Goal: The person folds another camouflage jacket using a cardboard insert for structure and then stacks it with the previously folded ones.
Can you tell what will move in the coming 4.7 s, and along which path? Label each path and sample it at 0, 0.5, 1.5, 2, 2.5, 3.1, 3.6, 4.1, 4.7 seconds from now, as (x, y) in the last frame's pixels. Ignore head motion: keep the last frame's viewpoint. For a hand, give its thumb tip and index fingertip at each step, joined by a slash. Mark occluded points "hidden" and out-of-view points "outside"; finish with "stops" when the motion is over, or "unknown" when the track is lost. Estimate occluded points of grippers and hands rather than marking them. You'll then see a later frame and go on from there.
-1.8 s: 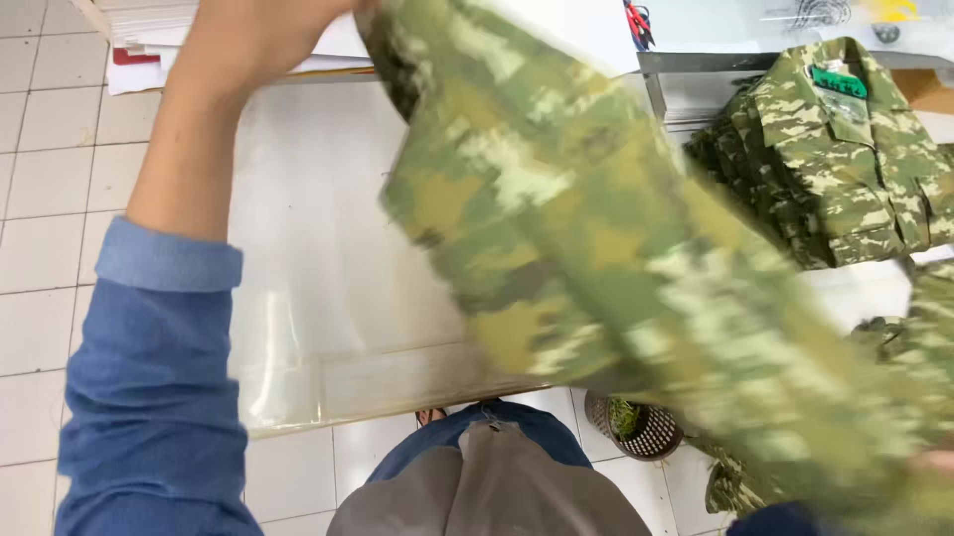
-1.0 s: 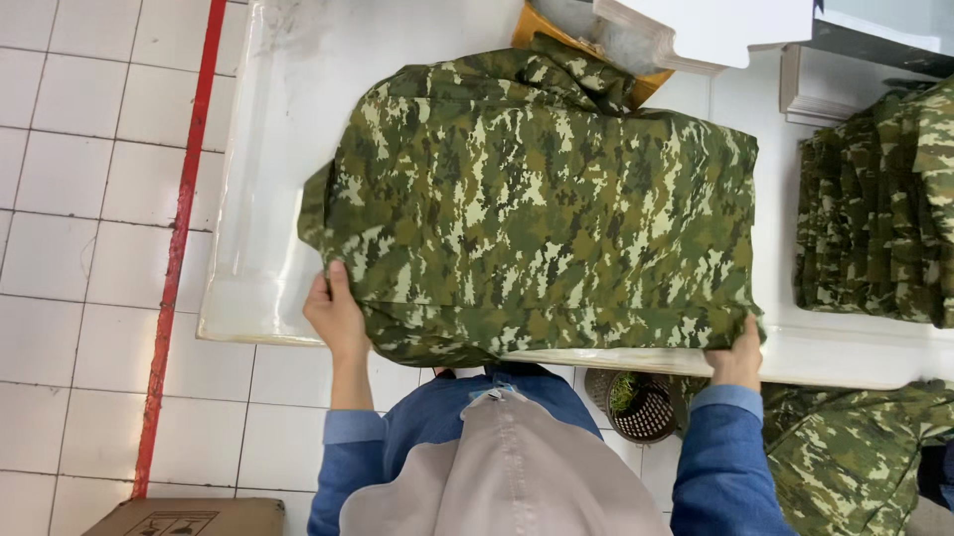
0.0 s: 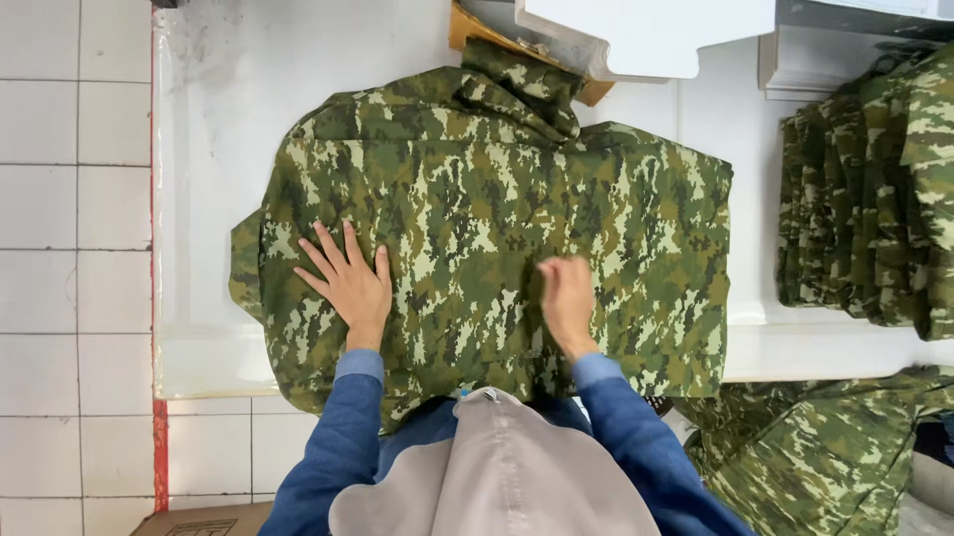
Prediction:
white cardboard insert: (653, 30) (653, 30) (653, 30) (653, 30) (653, 30) outside (488, 315) (440, 292) (383, 258)
left hand: (382, 249)/(345, 231) (381, 151)/(355, 129) (449, 186)/(428, 145) (409, 278)/(372, 243) (379, 326)/(329, 297) (378, 329)/(328, 299) (391, 325)/(408, 321) (299, 279)/(344, 283) (232, 274)/(232, 259)
right hand: (559, 281)/(562, 284) (753, 322)/(759, 315) (572, 202)/(588, 172) (585, 133)/(578, 134) (743, 321)/(799, 317) (647, 44)/(645, 22) (432, 337)/(432, 320) (550, 314)/(562, 298) (478, 297)/(497, 272)

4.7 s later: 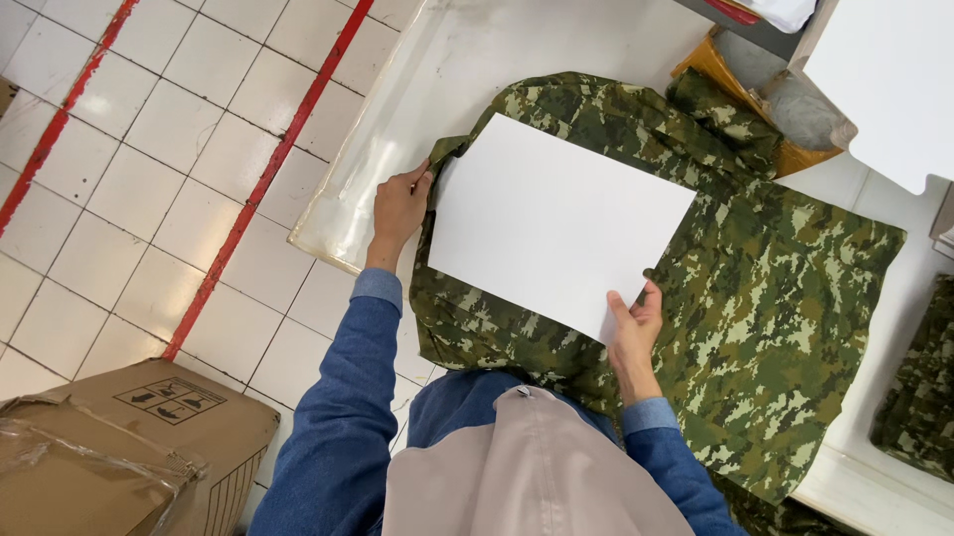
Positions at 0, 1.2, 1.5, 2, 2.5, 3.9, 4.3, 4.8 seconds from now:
green camouflage jacket: (648, 275) (643, 259) (643, 259) (638, 259) (655, 264) (670, 254) (664, 243) (658, 241)
white cardboard insert: (558, 226) (541, 219) (545, 220) (543, 152) stops
left hand: (426, 182)/(427, 170) (441, 247)/(408, 250) (441, 251)/(407, 250) (460, 370)/(450, 379) (540, 233)/(517, 244) (492, 223)/(476, 221) (493, 213)/(475, 217) (484, 215)/(474, 222)
right hand: (616, 299)/(643, 285) (574, 296)/(609, 273) (569, 305)/(602, 275) (572, 301)/(603, 270) (581, 299)/(584, 290) (724, 426)/(751, 410) (826, 373)/(852, 372) (813, 383)/(845, 380)

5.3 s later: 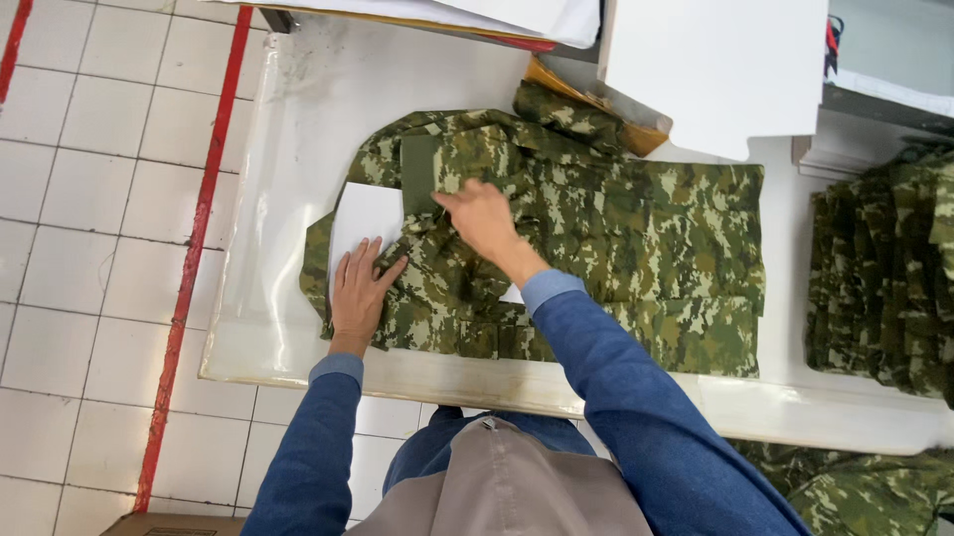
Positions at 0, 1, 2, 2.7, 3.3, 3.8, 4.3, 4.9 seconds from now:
green camouflage jacket: (544, 246) (543, 254) (541, 288) (536, 294) (519, 297) (528, 302) stops
left hand: (378, 273)/(399, 265) (394, 279)/(411, 226) (360, 251)/(355, 235) (456, 281)/(429, 223) (455, 276)/(422, 225) (446, 289)/(425, 233) (441, 299)/(428, 230) (386, 296)/(424, 240)
right hand: (452, 211)/(437, 198) (634, 244)/(648, 236) (493, 396)/(516, 405) (539, 256)/(551, 232) (716, 312)/(748, 336) (695, 348)/(721, 361) (647, 487)/(639, 461) (638, 278)/(666, 264)

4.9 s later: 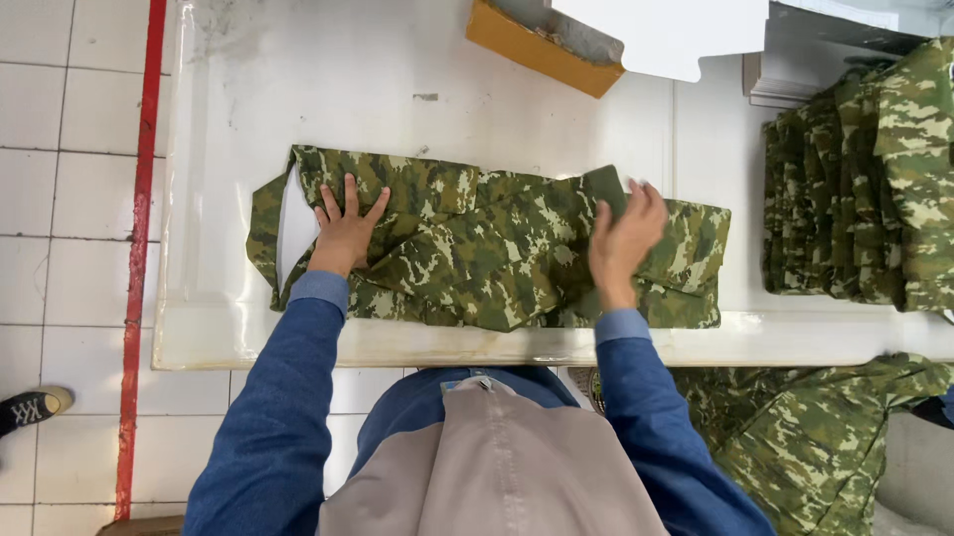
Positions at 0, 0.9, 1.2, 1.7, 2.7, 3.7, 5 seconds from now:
green camouflage jacket: (499, 246) (519, 283) (523, 272) (513, 260) (508, 256) (483, 268) (522, 242)
white cardboard insert: (295, 226) (348, 219) (360, 222) stops
small clear plastic clip: hidden hidden hidden hidden hidden (366, 250) (418, 210)
left hand: (352, 261)/(385, 199) (360, 262)/(356, 242) (373, 258)/(371, 252) (378, 247)/(366, 255) (379, 260)/(355, 263) (369, 264)/(365, 260) (528, 312)/(538, 281)
right hand: (605, 215)/(631, 198) (494, 252)/(500, 240) (388, 292)/(396, 283) (396, 246)/(398, 248) (422, 206)/(414, 204) (361, 236)/(364, 245) (598, 195)/(604, 159)

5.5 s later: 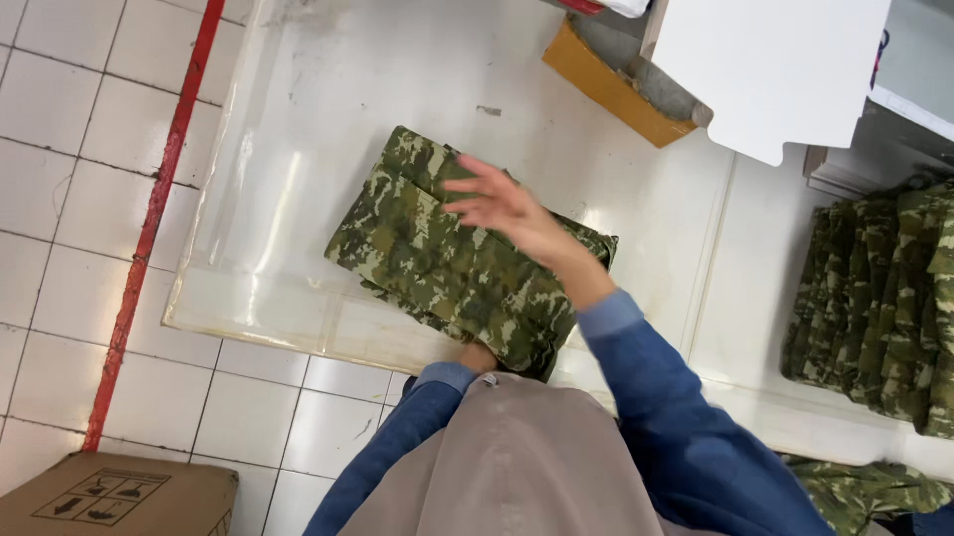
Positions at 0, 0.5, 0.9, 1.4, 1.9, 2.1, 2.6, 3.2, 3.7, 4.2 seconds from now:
green camouflage jacket: (470, 253) (512, 212) (546, 221) (549, 267) (539, 267) stops
left hand: (469, 356)/(463, 366) (437, 306)/(443, 291) (445, 289)/(446, 296) (502, 263)/(475, 251) (525, 246)/(504, 236) (521, 238)/(507, 223) (533, 215)/(516, 236) (508, 203)/(496, 207) (505, 188)/(501, 172) (503, 209)/(505, 175)
right hand: (480, 219)/(478, 169) (591, 295)/(597, 303) (605, 319)/(606, 329) (610, 293)/(632, 282) (597, 280)/(586, 288) (590, 261)/(597, 264) (569, 243)/(577, 233) (604, 232)/(615, 231) (600, 229)/(612, 194) (606, 226)/(606, 191)

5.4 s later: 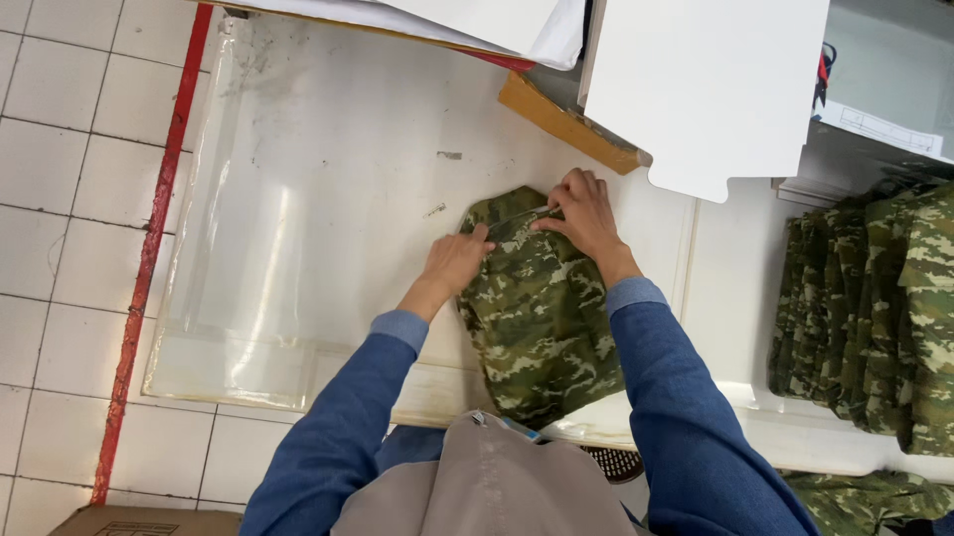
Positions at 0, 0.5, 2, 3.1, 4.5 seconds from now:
green camouflage jacket: (540, 305) (540, 311) (566, 309) (565, 312) (522, 320)
small clear plastic clip: hidden hidden (599, 299) (599, 299) (469, 235)
left hand: (490, 256)/(480, 247) (459, 281)/(449, 280) (465, 304)/(458, 301) (452, 308)/(451, 303) (476, 248)/(456, 235)
right hand: (532, 233)/(554, 211) (578, 172)/(588, 192) (483, 312)/(478, 307) (484, 308)/(477, 298) (487, 242)/(483, 231)

